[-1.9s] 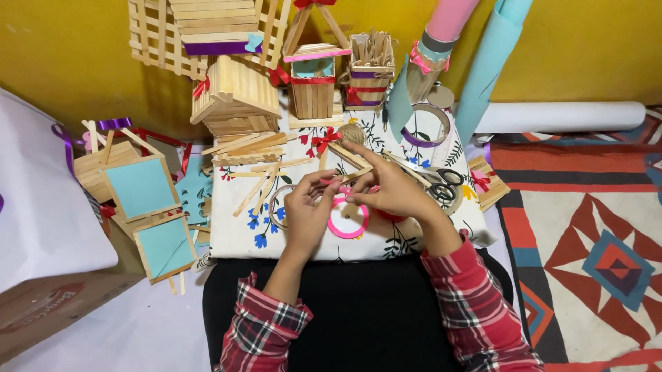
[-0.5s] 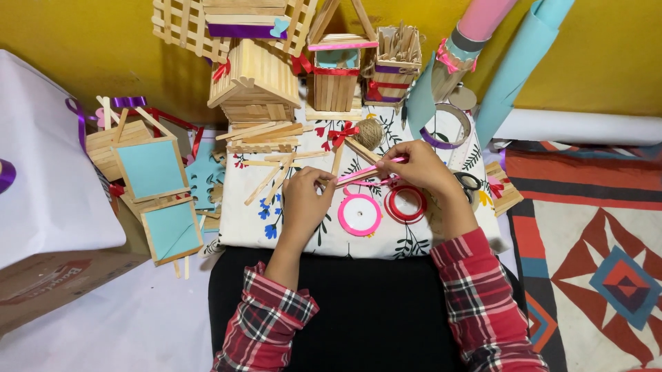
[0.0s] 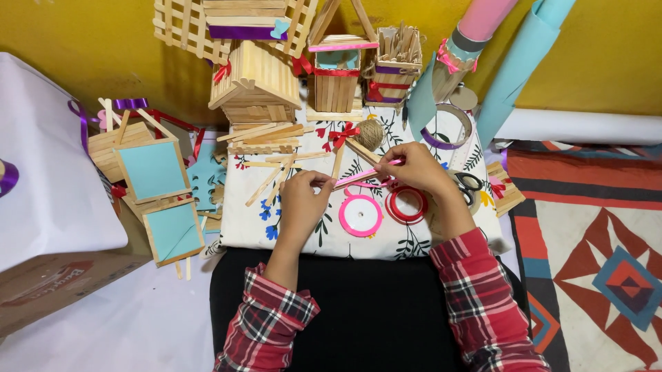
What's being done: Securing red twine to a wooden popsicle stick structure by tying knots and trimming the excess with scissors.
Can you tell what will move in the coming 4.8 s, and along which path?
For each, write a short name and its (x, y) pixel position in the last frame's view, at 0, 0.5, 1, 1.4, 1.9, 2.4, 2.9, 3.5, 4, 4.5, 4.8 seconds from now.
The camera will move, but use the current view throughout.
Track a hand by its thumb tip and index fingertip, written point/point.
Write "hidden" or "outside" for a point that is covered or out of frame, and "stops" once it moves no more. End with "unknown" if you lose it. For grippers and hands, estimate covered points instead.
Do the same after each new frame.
right hand: (379, 171)/(380, 169) (389, 169)/(390, 166) (391, 171)/(390, 167) stops

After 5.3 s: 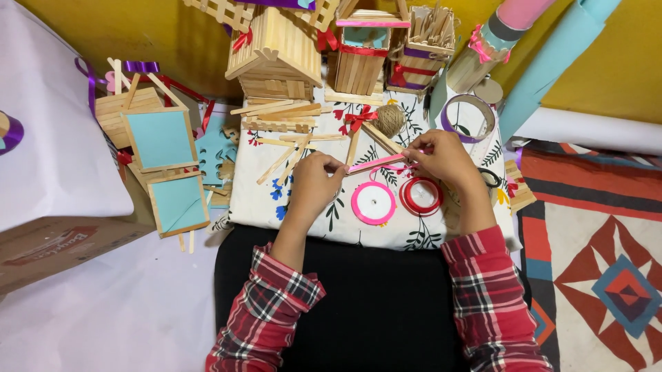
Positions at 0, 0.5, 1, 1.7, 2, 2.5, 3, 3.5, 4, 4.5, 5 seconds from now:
pink ribbon strip: (375, 163) (375, 163) (379, 174) (377, 188) (392, 178) (385, 180) (363, 173) (346, 170) (354, 172) (351, 181) (351, 182)
black-handled scissors: (488, 178) (488, 178) (488, 178) (488, 178) (488, 178) (460, 177) (442, 185) (400, 198) (403, 196) (402, 198) (408, 198)
left hand: (342, 171)/(342, 171) (333, 164)/(336, 165) (373, 175)/(377, 165) (387, 194)/(385, 189) (392, 188)/(390, 185) (386, 180)/(381, 173) (361, 173)/(339, 160) (346, 170)/(325, 155) (356, 174)/(352, 149) (361, 183)/(359, 176) (357, 180)/(359, 176)
right hand: (409, 157)/(408, 154) (409, 157)/(408, 153) (394, 170)/(396, 171) (391, 180)/(391, 181) (389, 180)/(390, 168) (480, 197)/(481, 185) (464, 220)/(447, 201) (433, 224)/(434, 224) (419, 228)/(430, 219) (423, 227)/(425, 221) (425, 220)/(433, 214)

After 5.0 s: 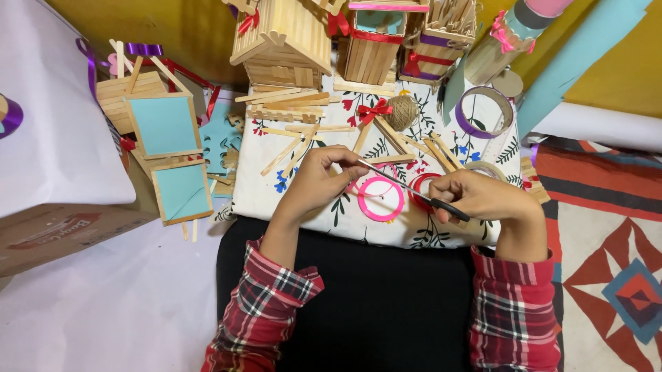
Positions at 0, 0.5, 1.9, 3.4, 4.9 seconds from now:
pink ribbon strip: (360, 176) (364, 177) (355, 177) (355, 157) (360, 166)
left hand: (367, 174)/(368, 170) (370, 180)/(368, 174) (362, 177)/(363, 171) (359, 150)/(362, 151) (370, 162)/(370, 168)
right hand: (436, 218)/(444, 211) (434, 222)/(438, 208) (427, 216)/(441, 208) (449, 220)/(434, 216) (431, 216)/(432, 210)

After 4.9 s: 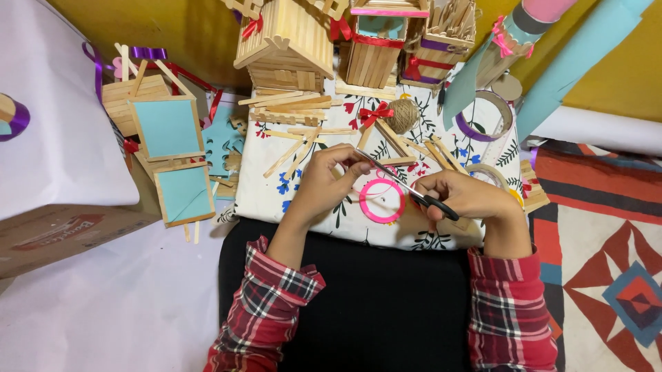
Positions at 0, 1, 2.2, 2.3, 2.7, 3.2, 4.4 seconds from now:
pink ribbon strip: (362, 168) (383, 169) (390, 156) (387, 157) (382, 164) (398, 175) hidden
black-handled scissors: (414, 192) (498, 177) stops
thin tape roll: (339, 181) (339, 181) hidden hidden hidden (330, 176) (383, 158)
left hand: (372, 165)/(372, 171) (385, 168)/(386, 168) (361, 163)/(360, 165) (363, 164)/(361, 156) (359, 156)/(355, 170) (344, 200)/(337, 196) (375, 178)/(375, 156)
right hand: (432, 218)/(432, 211) (410, 172)/(407, 151) (421, 152)/(419, 153) (416, 154)/(414, 154) (419, 157)/(416, 157) (416, 158)/(419, 155) (390, 162)/(381, 159)

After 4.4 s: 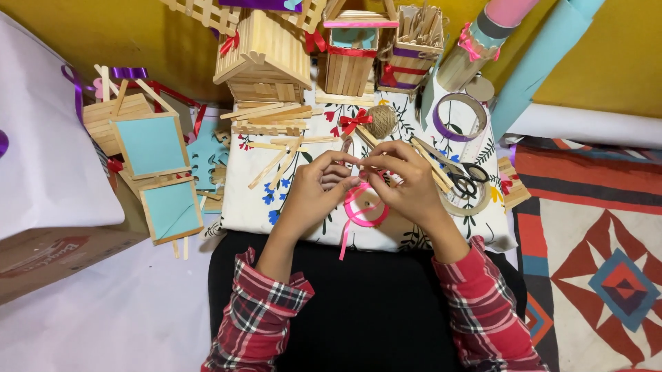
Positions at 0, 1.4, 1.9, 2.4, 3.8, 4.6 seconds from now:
pink ribbon strip: hidden (375, 174) (375, 174) (375, 174) (385, 177) (365, 187)
black-handled scissors: (458, 173) (393, 176) (395, 180) (397, 179) (465, 165) (465, 165)
thin tape roll: (349, 162) (322, 170) (326, 175) (325, 176) (332, 169) (305, 165)
left hand: (356, 182)/(355, 161) (340, 176)/(337, 152) (341, 184)/(343, 160) (340, 183)/(342, 162) (343, 185)/(346, 140) (330, 189)/(334, 166)
right hand: (370, 167)/(360, 163) (422, 195)/(423, 182) (418, 197)/(424, 184) (418, 198)/(421, 181) (400, 154)/(400, 151) (393, 174)/(401, 154)

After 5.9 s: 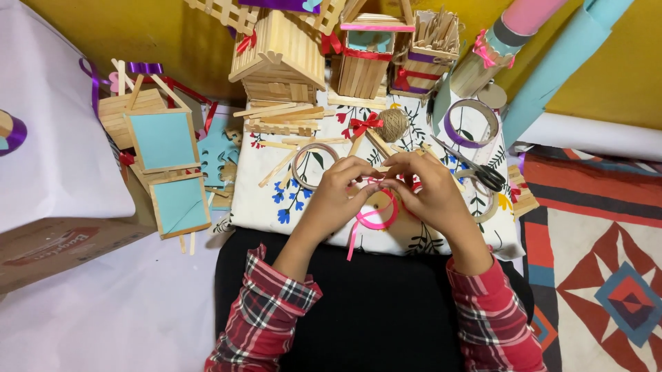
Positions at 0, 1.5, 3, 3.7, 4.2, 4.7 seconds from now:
pink ribbon strip: (372, 181) (332, 174) (337, 171) (336, 171) (331, 169) (327, 164)
left hand: (379, 189)/(379, 177) (344, 175)/(345, 171) (335, 178)/(342, 170) (336, 175)/(340, 172) stops
right hand: (385, 181)/(386, 164) (356, 171)/(358, 173) (357, 174)/(359, 173) (355, 176)/(358, 174) (351, 175)/(359, 174) (363, 175)/(351, 173)

